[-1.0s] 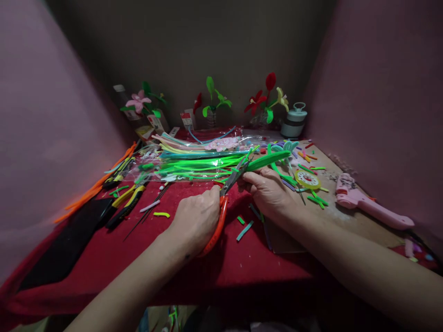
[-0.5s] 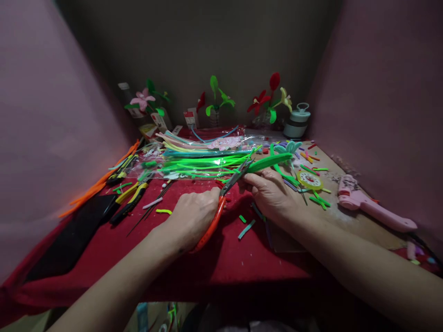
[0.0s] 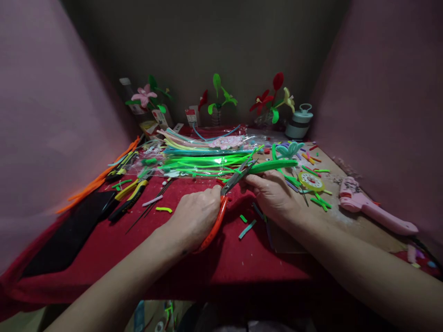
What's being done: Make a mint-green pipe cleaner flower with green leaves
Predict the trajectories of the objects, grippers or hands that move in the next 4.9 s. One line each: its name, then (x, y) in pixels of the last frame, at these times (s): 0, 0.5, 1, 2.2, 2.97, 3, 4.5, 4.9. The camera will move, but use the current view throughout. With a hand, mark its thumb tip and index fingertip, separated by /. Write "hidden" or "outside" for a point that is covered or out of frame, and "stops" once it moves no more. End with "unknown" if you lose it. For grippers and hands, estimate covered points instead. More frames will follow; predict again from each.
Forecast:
red-handled scissors: (226, 192) (217, 192) hidden (182, 195) hidden hidden hidden hidden
green pipe cleaner leaf: (268, 166) (262, 163) (265, 158) (241, 163) (239, 168) (237, 169) (281, 145) (276, 154)
left hand: (217, 204)/(218, 200) (211, 199)/(209, 198) unknown
right hand: (244, 179)/(245, 183) (246, 176)/(247, 180) (248, 173)/(252, 177) (236, 179)/(243, 187) (239, 187)/(242, 191) (238, 188)/(242, 191) (290, 152)/(290, 156) (285, 161)/(287, 161)

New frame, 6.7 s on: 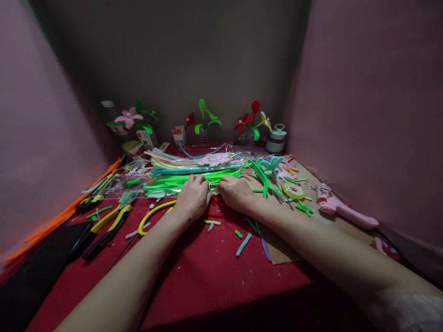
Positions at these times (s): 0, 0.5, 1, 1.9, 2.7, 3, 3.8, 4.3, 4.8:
pair of long green pipe cleaners: hidden hidden hidden (229, 176) (230, 178) (230, 173) (221, 163) (218, 186) (219, 184)
left hand: (213, 193)/(209, 189) (213, 192)/(214, 185) (215, 194)/(216, 183) (222, 184)/(223, 187) (226, 185)/(224, 193) (219, 186)/(216, 194) (223, 174)/(222, 167) (223, 180)/(215, 185) (210, 181)/(207, 189)
right hand: (221, 187)/(220, 189) (226, 184)/(226, 186) (227, 177)/(228, 177) (234, 171)/(231, 173) (237, 172)/(233, 176) (255, 162)/(250, 166) (233, 173)/(234, 169) (223, 191)/(225, 192) (232, 180)/(235, 184)

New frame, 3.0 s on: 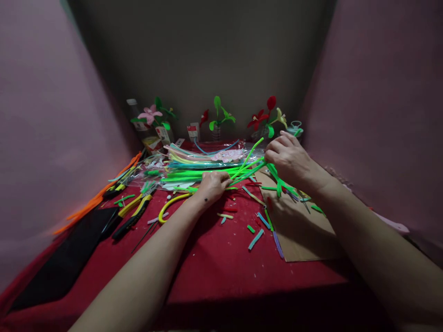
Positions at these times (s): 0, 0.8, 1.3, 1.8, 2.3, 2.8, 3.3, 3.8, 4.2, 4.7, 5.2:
pair of long green pipe cleaners: (244, 169) (237, 157) (232, 180) (233, 179) (225, 182) (222, 185) (224, 181) (237, 182) (233, 180) (249, 195) (268, 213)
left hand: (232, 181)/(229, 188) (238, 168)/(236, 162) (237, 174)/(229, 179) (224, 175)/(221, 183) (234, 181)/(230, 187) (230, 177)/(234, 184) (232, 173)/(233, 176) (241, 181)/(248, 172) (232, 176)/(236, 178) (247, 194)/(249, 197) (263, 214)/(263, 234)
right hand: (271, 158)/(265, 162) (247, 167)/(249, 164) (237, 185)/(239, 186) (246, 175)/(249, 179) (235, 192)/(240, 197) (242, 195)/(235, 190) (233, 193)/(230, 178) (244, 173)/(245, 175) (250, 166)/(247, 167) (247, 171)/(238, 170) (255, 181)/(233, 173)

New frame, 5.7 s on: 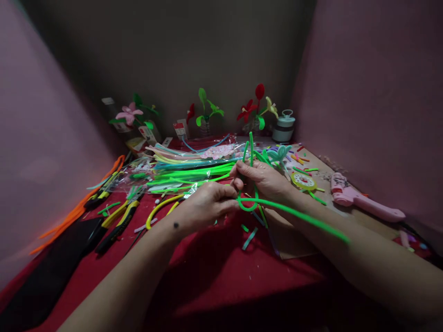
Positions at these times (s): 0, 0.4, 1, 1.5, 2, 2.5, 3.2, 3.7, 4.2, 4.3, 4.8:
pair of long green pipe cleaners: (246, 199) (246, 202) (247, 196) (238, 192) (230, 210) (231, 203) (217, 182) (232, 220) (239, 225) (240, 225) (242, 211)
left hand: (243, 205)/(237, 216) (232, 192)/(236, 186) (234, 197)/(252, 183) (212, 163)/(220, 168) (203, 157)/(217, 156) (191, 152)/(199, 167) (170, 153)/(177, 163) (239, 186)/(236, 190) (247, 188)/(237, 196) (247, 192)/(240, 197) (236, 198)/(238, 201)
right hand: (235, 163)/(234, 174) (235, 172)/(236, 174) (245, 162)/(245, 161) (239, 161)/(234, 172) (226, 178)/(225, 193) (235, 167)/(231, 178) (253, 146)/(246, 150) (237, 163)/(225, 164) (234, 166)/(216, 171) (236, 166)/(218, 170) (237, 171)/(219, 163)

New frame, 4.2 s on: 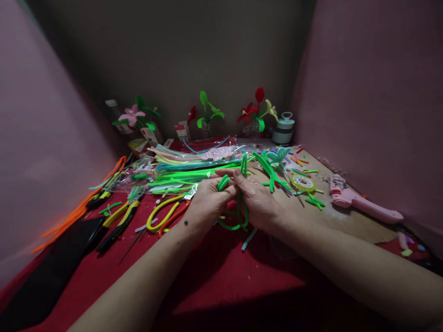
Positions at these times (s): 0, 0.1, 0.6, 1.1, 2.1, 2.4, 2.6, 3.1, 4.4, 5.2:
pair of long green pipe cleaners: (238, 225) (239, 225) (241, 211) (225, 211) (221, 214) (214, 163) (207, 160) (200, 165) (235, 166) (247, 172)
left hand: (246, 188)/(236, 196) (246, 193)/(240, 198) (235, 199)/(237, 202) (227, 193)/(222, 199) (209, 159)/(214, 172) (144, 146)/(160, 151) (140, 151)/(145, 152) (112, 146)/(109, 148) (199, 129)/(213, 145) (242, 204)/(230, 215)
right hand: (233, 167)/(216, 172) (236, 167)/(218, 170) (237, 172)/(219, 164) (235, 170)/(236, 178) (241, 159)/(247, 167) (253, 151)/(260, 152) (252, 149)/(258, 147) (255, 150)/(263, 148) (230, 162)/(227, 161) (243, 166)/(243, 167)

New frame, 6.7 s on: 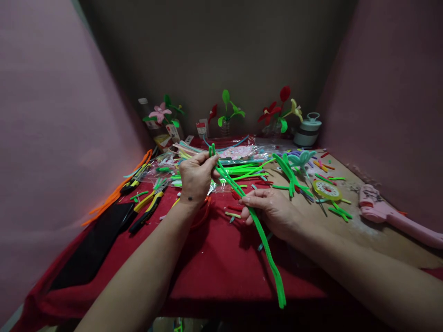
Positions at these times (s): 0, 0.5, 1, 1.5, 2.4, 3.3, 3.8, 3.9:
pair of long green pipe cleaners: (244, 197) (249, 194) (248, 190) (255, 184) (254, 190) (256, 187) (255, 191) (256, 192)
left hand: (221, 157)/(221, 161) (244, 184)/(240, 185) (244, 181)/(241, 186) (250, 183)/(251, 184) (245, 190)/(251, 190) (250, 188)/(256, 188) (250, 191)/(255, 192) (250, 191)/(256, 194)
right hand: (241, 199)/(246, 206) (246, 194)/(247, 199) (247, 194)/(245, 198) (257, 187)/(254, 189) (253, 191)/(256, 194) (257, 188)/(258, 191) (256, 191)/(258, 194) (256, 193)/(259, 197)

